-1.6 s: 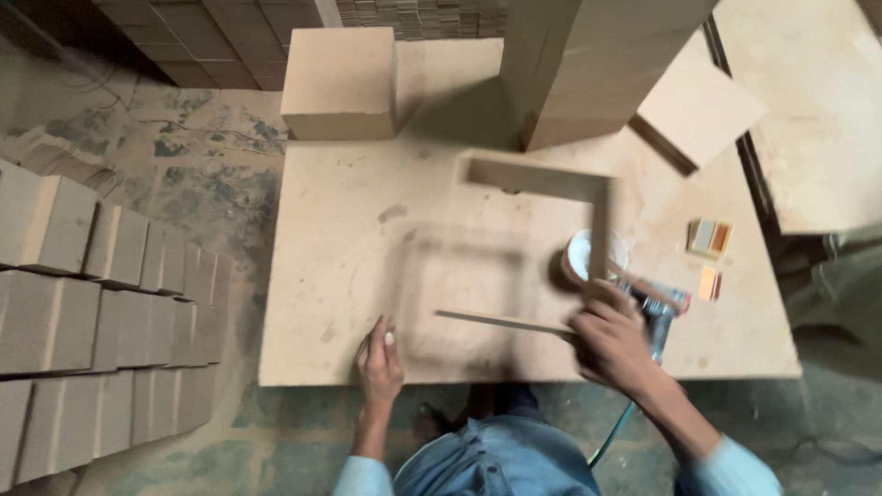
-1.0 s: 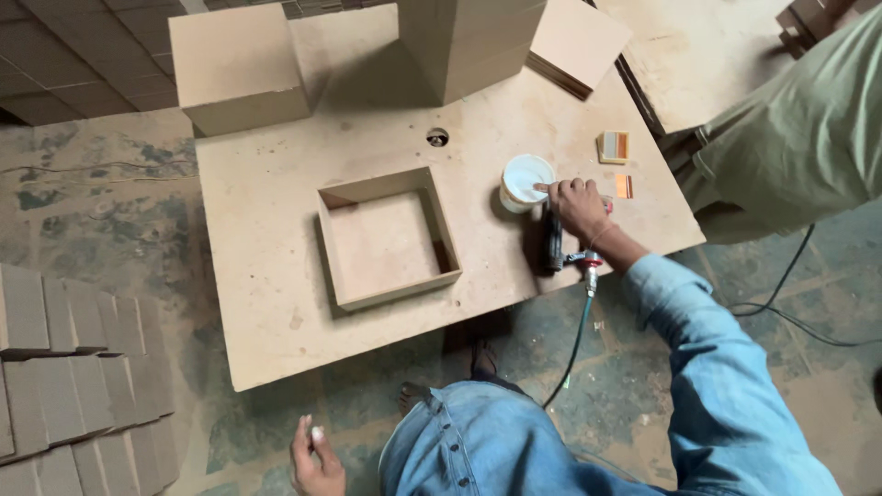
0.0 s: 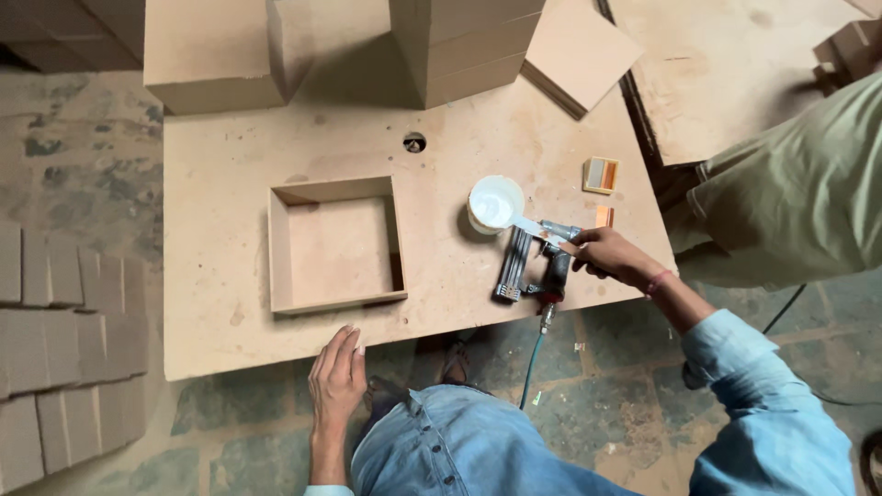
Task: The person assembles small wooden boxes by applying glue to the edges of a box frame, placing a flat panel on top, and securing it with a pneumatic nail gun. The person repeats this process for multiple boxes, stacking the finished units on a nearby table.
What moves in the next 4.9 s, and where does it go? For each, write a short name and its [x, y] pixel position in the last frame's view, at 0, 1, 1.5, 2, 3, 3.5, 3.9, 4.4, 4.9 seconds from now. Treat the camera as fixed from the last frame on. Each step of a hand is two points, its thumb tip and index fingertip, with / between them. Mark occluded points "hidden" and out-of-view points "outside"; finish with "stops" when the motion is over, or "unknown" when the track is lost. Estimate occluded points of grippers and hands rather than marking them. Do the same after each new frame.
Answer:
square wooden box frame: [336, 244] [341, 272] [338, 262] [349, 242] [338, 240] [353, 240] [346, 232] [355, 242] [355, 245]
wooden glue spreader stick: [554, 240] [447, 288] [437, 341] [386, 336] [429, 281] [347, 361] [424, 277] [372, 333] [553, 198]
left hand: [358, 350]/[356, 333] [356, 331]/[331, 321] [333, 321]/[300, 314] [278, 304]/[269, 298] [371, 305]/[369, 302] [309, 290]/[310, 247] [375, 297]/[375, 277] [295, 300]/[274, 286] [291, 270]/[289, 238]
right hand: [567, 248]/[568, 253] [478, 282]/[448, 267] [478, 326]/[449, 311] [426, 355]/[412, 323] [449, 298]/[453, 273] [395, 374]/[374, 345] [447, 296]/[449, 269] [421, 361]/[399, 321] [530, 203]/[525, 190]

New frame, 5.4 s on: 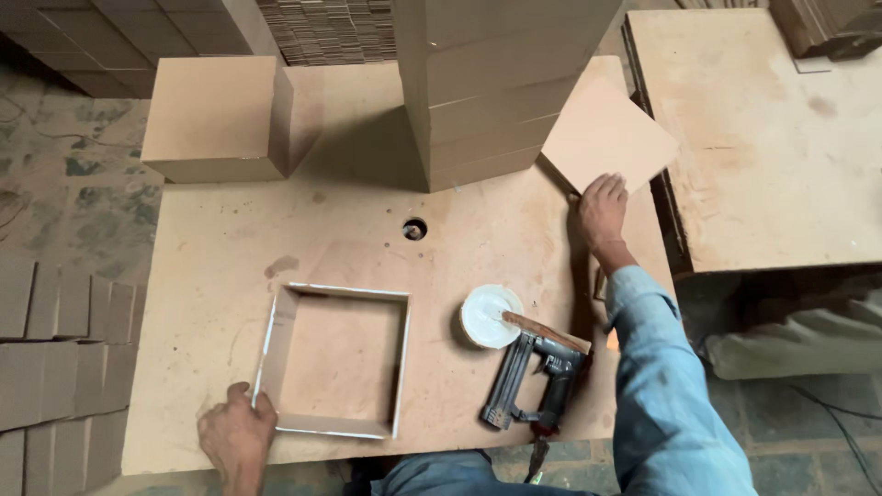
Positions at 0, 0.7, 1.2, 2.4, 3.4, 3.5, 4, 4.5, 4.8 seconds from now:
square wooden box frame: [335, 360] [338, 361] [351, 355] [362, 348] stops
flat square wooden panel: [611, 141] [581, 250] [339, 357] [353, 349] [354, 347] [352, 344] [335, 346] stops
grey and red pneumatic nail gun: [537, 379] [537, 379] [537, 379] [537, 379] [555, 369] [547, 392] [426, 463] [420, 465] [370, 472]
left hand: [258, 393]/[245, 390] [301, 421]/[267, 380] [324, 426]/[270, 373] [328, 405]/[294, 367] [334, 401]/[305, 363] [333, 399]/[305, 361] [330, 397]/[300, 360] [330, 399]/[303, 361] [324, 399]/[306, 364]
right hand: [574, 196]/[609, 174] [616, 329]/[634, 318] [422, 377]/[435, 346] [439, 400]/[444, 376] [558, 372]/[560, 367] [550, 387]/[551, 389] [432, 453]/[448, 476] [418, 454]/[437, 472] [378, 466]/[396, 482]

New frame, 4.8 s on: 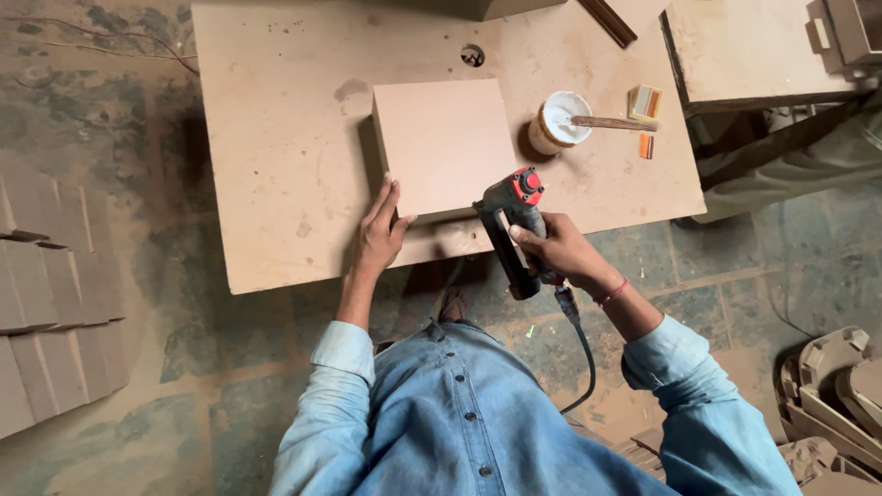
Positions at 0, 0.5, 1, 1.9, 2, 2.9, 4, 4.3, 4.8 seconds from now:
square wooden box frame: [441, 163] [440, 161] [440, 162] [443, 154] [445, 155] [388, 130] [380, 171] stops
flat square wooden panel: [445, 149] [445, 149] [444, 149] [449, 142] [451, 143] [391, 116] [381, 159] stops
grey and red pneumatic nail gun: [513, 229] [507, 226] [502, 227] [459, 229] [459, 229] [577, 248] [522, 190] stops
left hand: [412, 216]/[395, 180] [411, 217]/[399, 183] [411, 217]/[398, 184] [407, 215]/[405, 179] [407, 214]/[405, 178] [474, 130]/[462, 78] [454, 197]/[468, 155] stops
right hand: [513, 229]/[525, 244] [502, 228]/[514, 242] [497, 229]/[513, 245] [451, 233]/[464, 241] [452, 233]/[466, 241] [571, 246]/[579, 263] [514, 190]/[527, 198] [512, 191]/[524, 197] [508, 194]/[517, 198]

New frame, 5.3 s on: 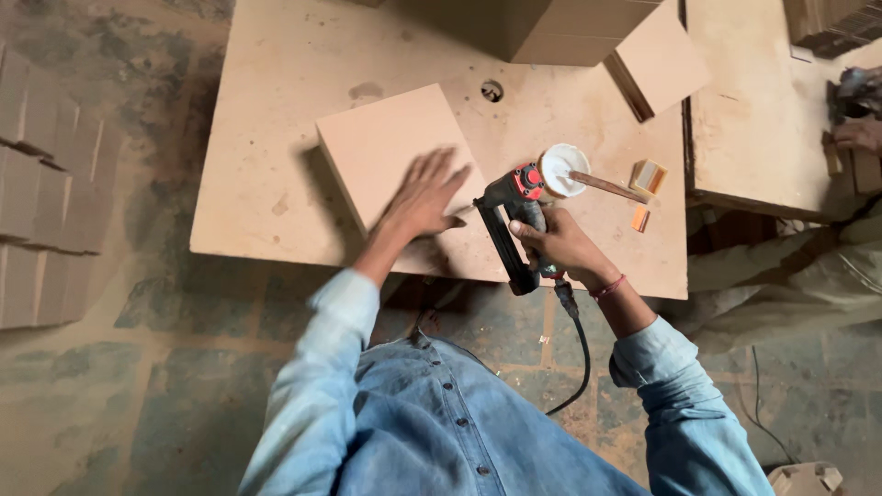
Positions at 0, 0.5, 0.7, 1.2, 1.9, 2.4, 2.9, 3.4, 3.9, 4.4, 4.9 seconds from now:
square wooden box frame: [400, 171] [405, 172] [405, 170] [412, 172] [416, 171] [345, 144] [402, 170] [394, 180] [396, 182] [400, 180] [406, 180]
flat square wooden panel: [402, 161] [409, 162] [408, 161] [417, 162] [420, 160] [345, 132] [403, 161] [398, 172] [399, 174] [404, 170] [410, 169]
grey and red pneumatic nail gun: [517, 223] [500, 229] [500, 228] [486, 237] [461, 249] [526, 272] [541, 247] [523, 224] [515, 228] [498, 235] [465, 250]
left hand: [454, 222]/[460, 168] [404, 240]/[378, 201] [404, 241]/[379, 201] [399, 242]/[382, 207] [390, 239]/[387, 210] [322, 94]/[267, 74] [459, 210]/[456, 167] [453, 218]/[453, 195] [453, 223]/[453, 195] [423, 242]/[395, 200] [402, 253]/[390, 212]
right hand: [509, 224]/[522, 237] [492, 233]/[506, 243] [493, 232]/[507, 244] [480, 242]/[493, 253] [457, 259]/[473, 267] [523, 272]/[531, 285] [539, 246]/[547, 263] [519, 225]/[528, 236] [508, 230]/[523, 243] [493, 242]/[506, 253] [462, 261]/[479, 271]

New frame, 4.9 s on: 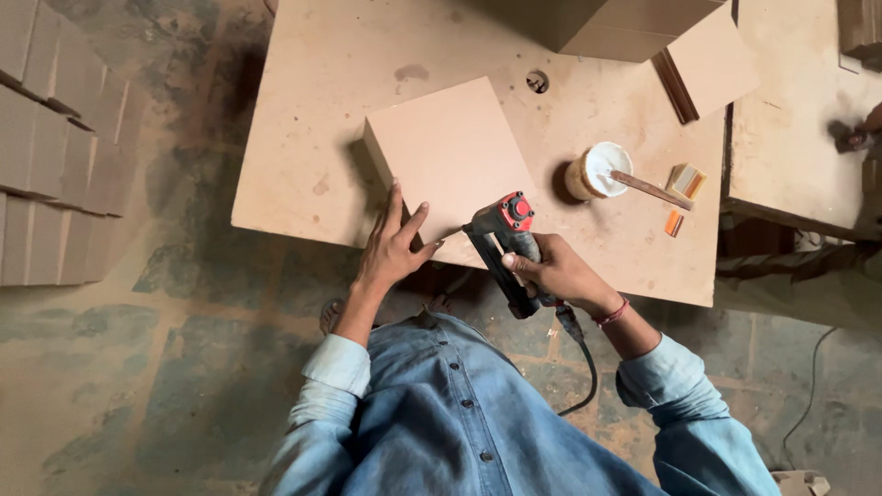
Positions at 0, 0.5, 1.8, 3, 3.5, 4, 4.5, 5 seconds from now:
square wooden box frame: [446, 172] [452, 171] [466, 169] [474, 170] [476, 169] [465, 175] [445, 190] [469, 121]
flat square wooden panel: [452, 161] [458, 161] [471, 162] [484, 165] [485, 163] [463, 168] [435, 184] [453, 135]
grey and red pneumatic nail gun: [507, 249] [513, 258] [529, 256] [457, 231] [489, 239] [612, 253] [637, 232] [637, 232]
left hand: [436, 245]/[428, 204] [421, 218]/[421, 165] [418, 222]/[417, 196] [409, 212]/[427, 194] [410, 212]/[428, 194] [393, 192]/[393, 164] [407, 134]/[392, 130] [367, 138]/[375, 124]
right hand: [505, 261]/[520, 271] [511, 267]/[525, 277] [521, 266]/[528, 276] [455, 243]/[467, 255] [495, 249]/[498, 255] [635, 245]/[614, 248] [550, 197]/[542, 194] [540, 221]/[529, 178]

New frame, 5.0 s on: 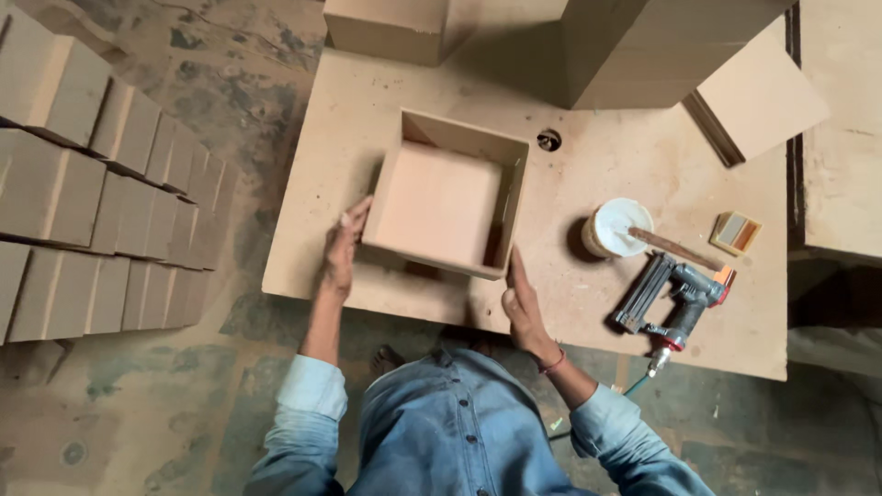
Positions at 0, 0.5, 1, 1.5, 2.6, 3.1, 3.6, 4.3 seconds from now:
square wooden box frame: [445, 194] [439, 220] [431, 219] [431, 219] [444, 209] [417, 257] [433, 239] [452, 208]
flat square wooden panel: [440, 204] [435, 226] [429, 226] [429, 226] [440, 217] [416, 263] [430, 246] [443, 208]
wooden glue spreader stick: [673, 248] [655, 246] [629, 261] [672, 247] [536, 240] [552, 267] [472, 331] [565, 218]
small tub of white glue: [619, 229] [619, 229] [619, 229] [598, 182] [604, 166] stops
left hand: [346, 219]/[367, 200] [371, 241]/[364, 221] [550, 253]/[567, 268] [544, 200]/[581, 217] [422, 241]/[375, 240] [409, 196]/[416, 190] [416, 182]/[418, 177] [483, 240]/[504, 229]
right hand: [511, 291]/[512, 244] [655, 252]/[661, 242] [639, 280]/[641, 278] [684, 268]/[673, 268] [548, 256]/[536, 240] [552, 285]/[551, 263] [489, 350]/[479, 319] [563, 232]/[565, 209]

